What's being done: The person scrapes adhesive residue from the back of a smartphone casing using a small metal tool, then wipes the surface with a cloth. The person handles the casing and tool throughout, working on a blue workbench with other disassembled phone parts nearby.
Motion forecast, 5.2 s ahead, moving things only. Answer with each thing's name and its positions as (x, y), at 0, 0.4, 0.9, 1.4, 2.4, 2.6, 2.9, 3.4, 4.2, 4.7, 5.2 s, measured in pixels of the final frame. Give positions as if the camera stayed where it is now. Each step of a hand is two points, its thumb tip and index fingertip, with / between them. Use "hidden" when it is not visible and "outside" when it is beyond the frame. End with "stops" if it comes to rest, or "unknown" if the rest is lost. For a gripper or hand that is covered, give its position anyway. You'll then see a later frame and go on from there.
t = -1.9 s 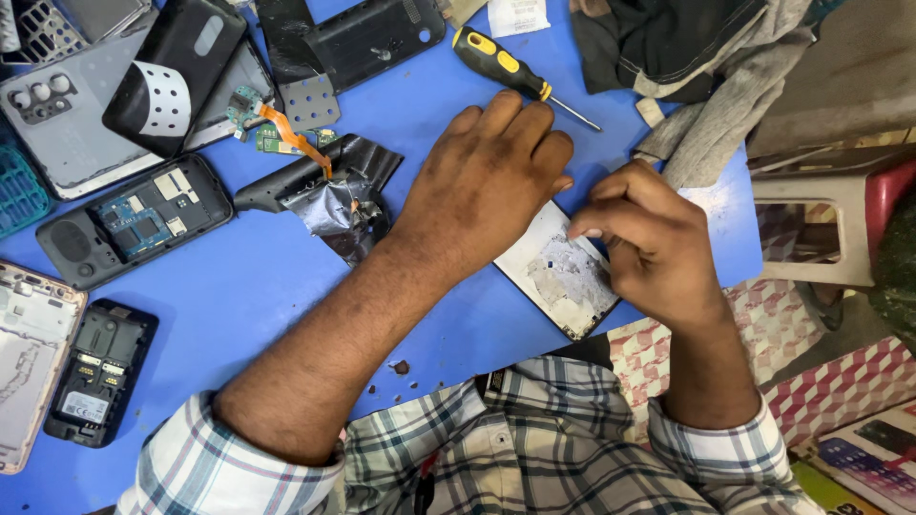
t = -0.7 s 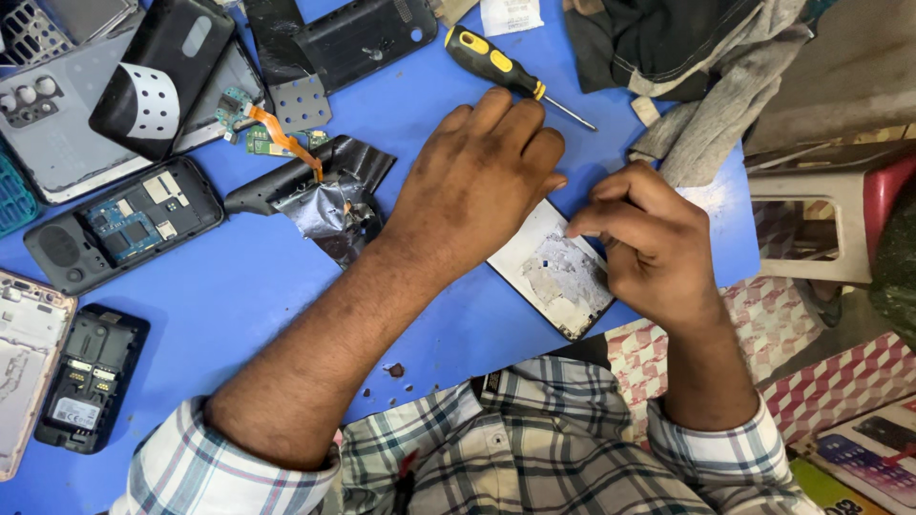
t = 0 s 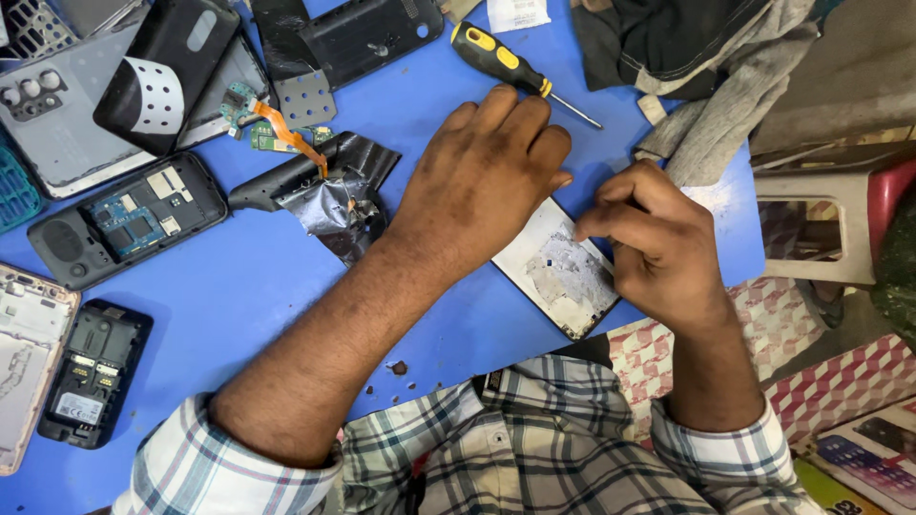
right hand: (621, 227)/(582, 225) (624, 227)/(582, 225) (620, 227)/(582, 226) (619, 228)/(579, 230) (609, 224)/(566, 221) (604, 222)/(564, 224) (607, 222)/(565, 217) (601, 221)/(564, 222) (602, 225)/(562, 225) stops

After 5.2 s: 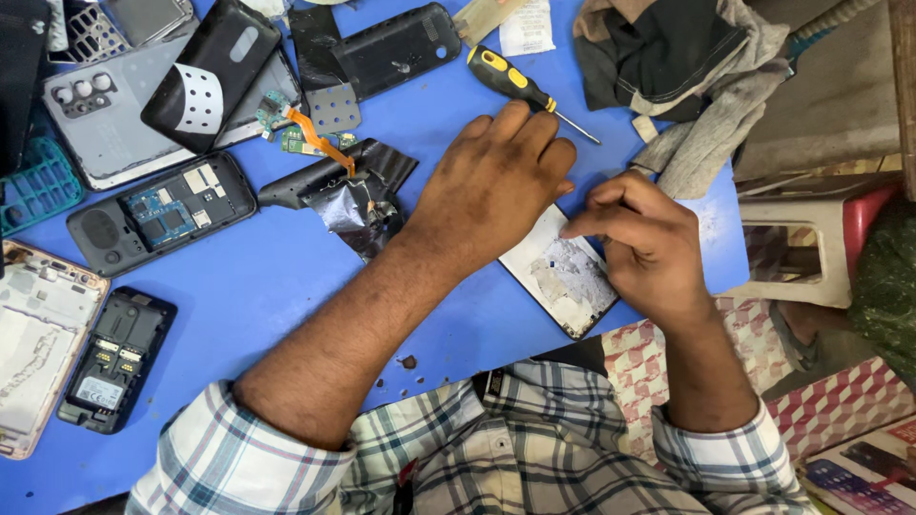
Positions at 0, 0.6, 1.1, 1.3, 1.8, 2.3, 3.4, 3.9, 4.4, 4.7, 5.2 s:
smartphone casing with adhesive residue: (548, 260) (547, 259) (544, 258) (542, 260) (535, 253) (540, 244) (540, 253) (542, 252) (538, 248) stops
small metal scraper blade: hidden (567, 232) (577, 233) (597, 194) stops
grey and black cloth: (684, 76) (684, 76) (684, 76) (684, 76) (684, 76) (674, 95) (660, 150) (671, 143) (674, 145) (674, 143) (681, 151)
left hand: (564, 194)/(548, 171) (562, 195)/(549, 172) (560, 196)/(547, 171) (555, 198)/(540, 175) (543, 196)/(522, 176) (547, 264)/(531, 183) (519, 288)/(555, 201) (518, 289)/(558, 203) (518, 290)/(554, 205) (518, 289)/(557, 206) (519, 284)/(563, 203)
right hand: (618, 234)/(573, 225) (617, 234)/(575, 226) (623, 228)/(589, 220) (620, 199)/(614, 184) (698, 180)/(717, 160) (701, 197)/(715, 186) (600, 276)/(578, 270) (584, 299)/(579, 278) (573, 311)/(565, 292) (573, 283)/(567, 267) (575, 285)/(564, 264)

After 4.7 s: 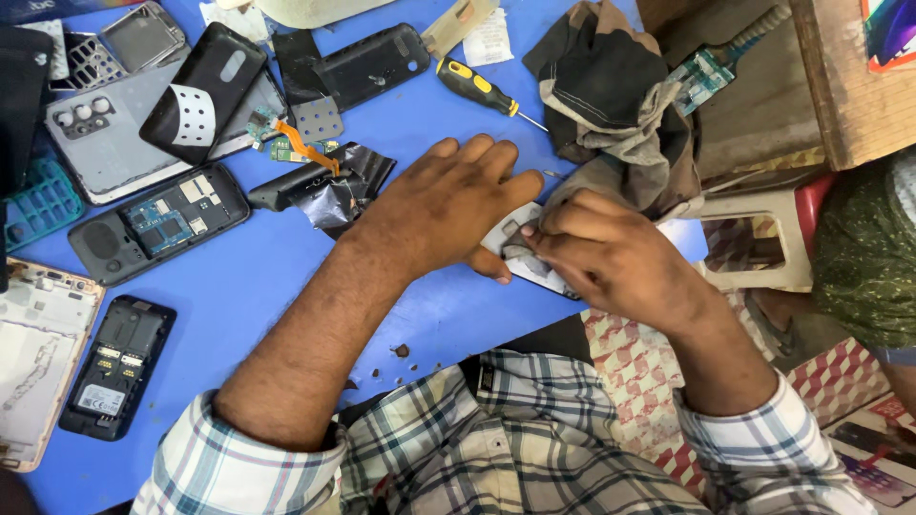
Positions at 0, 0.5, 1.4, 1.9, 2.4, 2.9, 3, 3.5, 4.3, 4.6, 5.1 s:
smartphone casing with adhesive residue: (504, 236) (505, 234) (502, 239) (517, 239) (521, 236) (522, 235) (521, 238) (518, 231) (526, 231) stops
grey and black cloth: (615, 114) (618, 117) (612, 103) (630, 108) (629, 109) (632, 110) (632, 110) (633, 103) (624, 104) (622, 104) (638, 101)
right hand: (547, 267)/(538, 251) (549, 268)/(535, 248) (543, 250)/(542, 236) (591, 256)/(585, 241) (579, 262)/(587, 261) (580, 241)/(581, 225) (574, 248)/(575, 232) (579, 251)/(578, 238) (601, 264)/(595, 249) (594, 258)/(598, 245) (709, 200)/(714, 186)

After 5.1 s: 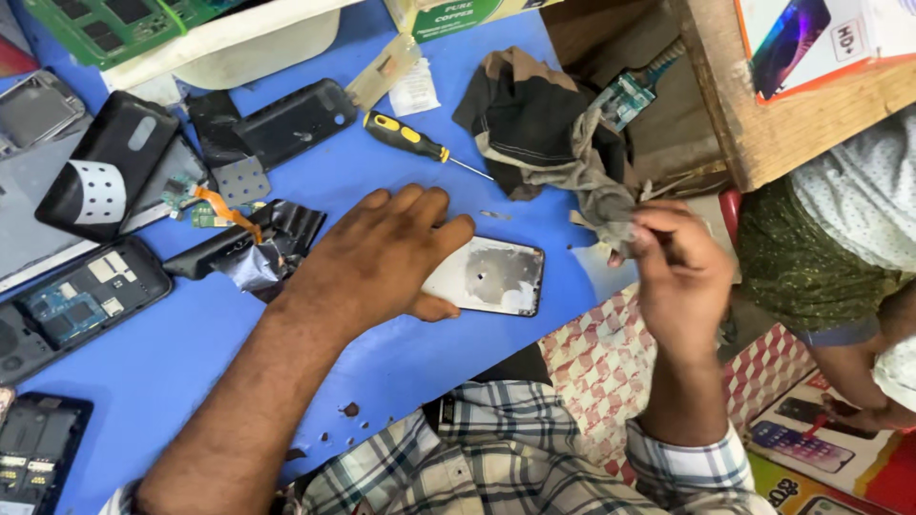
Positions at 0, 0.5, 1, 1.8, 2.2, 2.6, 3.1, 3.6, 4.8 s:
grey and black cloth: (554, 143) (558, 154) (541, 156) stops
right hand: (628, 229)/(630, 217) (642, 263)/(644, 224) (554, 302)/(543, 296) (514, 282)/(504, 268) (517, 290)/(497, 285) (499, 276)/(478, 267) (481, 291)/(474, 287) (471, 280)/(468, 270) (479, 285)/(480, 229)

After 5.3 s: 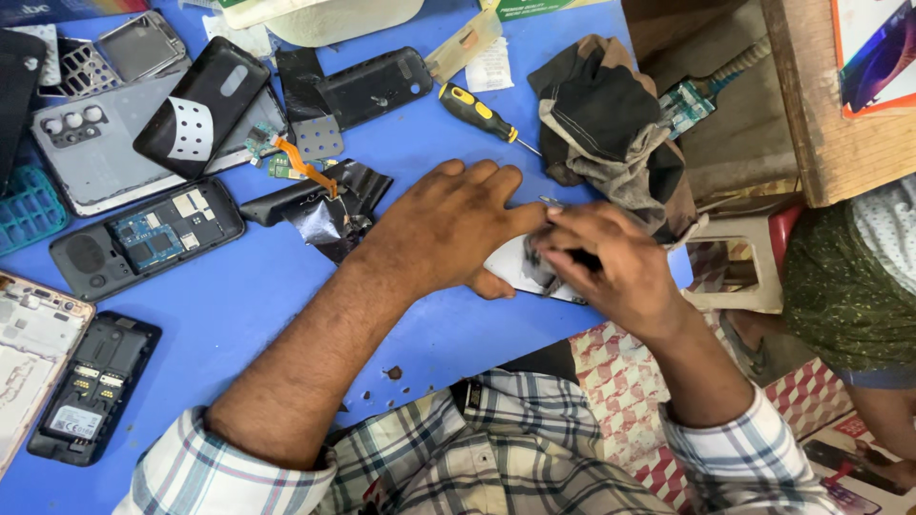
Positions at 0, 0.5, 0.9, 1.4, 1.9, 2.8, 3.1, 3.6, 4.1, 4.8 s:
smartphone casing with adhesive residue: (510, 260) (511, 261) (512, 256) (519, 253) (520, 247) (528, 250) (531, 248) (529, 248) (516, 253) (529, 250)
right hand: (543, 259)/(552, 209) (540, 251)/(560, 210) (549, 237)/(564, 223) (594, 253)/(600, 244) (572, 283)/(587, 283) (592, 311)/(587, 298) (602, 289)/(607, 278) (605, 263)/(623, 261) (554, 237)/(563, 230) (615, 252)/(618, 243)

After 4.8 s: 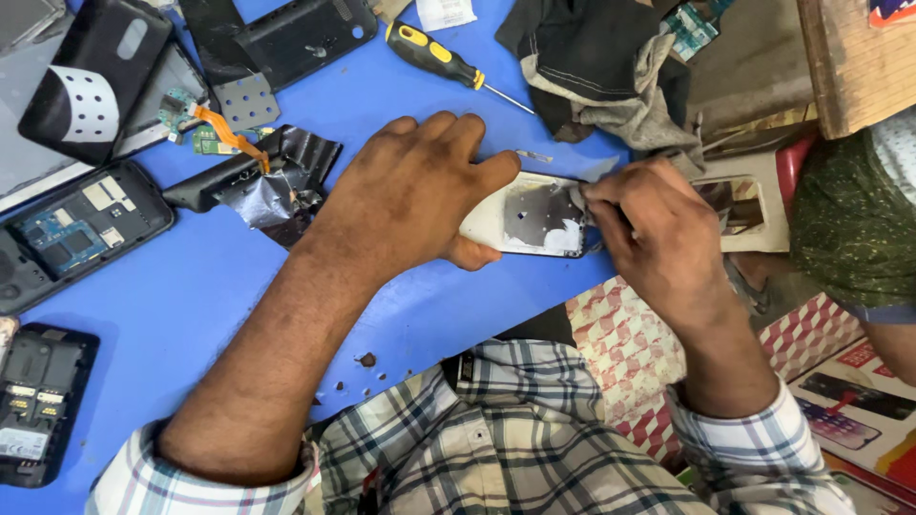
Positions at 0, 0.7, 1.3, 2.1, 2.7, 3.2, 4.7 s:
smartphone casing with adhesive residue: (501, 213) (500, 215) (494, 224) (501, 243) (541, 173) (540, 160) (529, 168)
small metal scraper blade: (534, 156) (534, 156) (534, 156) (633, 205) (658, 252) hidden hidden
left hand: (477, 264)/(491, 176) (479, 262)/(493, 173) (468, 262)/(500, 168) (457, 282)/(515, 201) (505, 232)/(501, 136) (513, 218)/(494, 131) (497, 226)/(493, 121)
right hand: (595, 207)/(597, 197) outside (589, 149)/(585, 132) (648, 249)/(641, 216) (664, 253)/(677, 255) (778, 278)/(780, 287) (629, 315)/(626, 321)

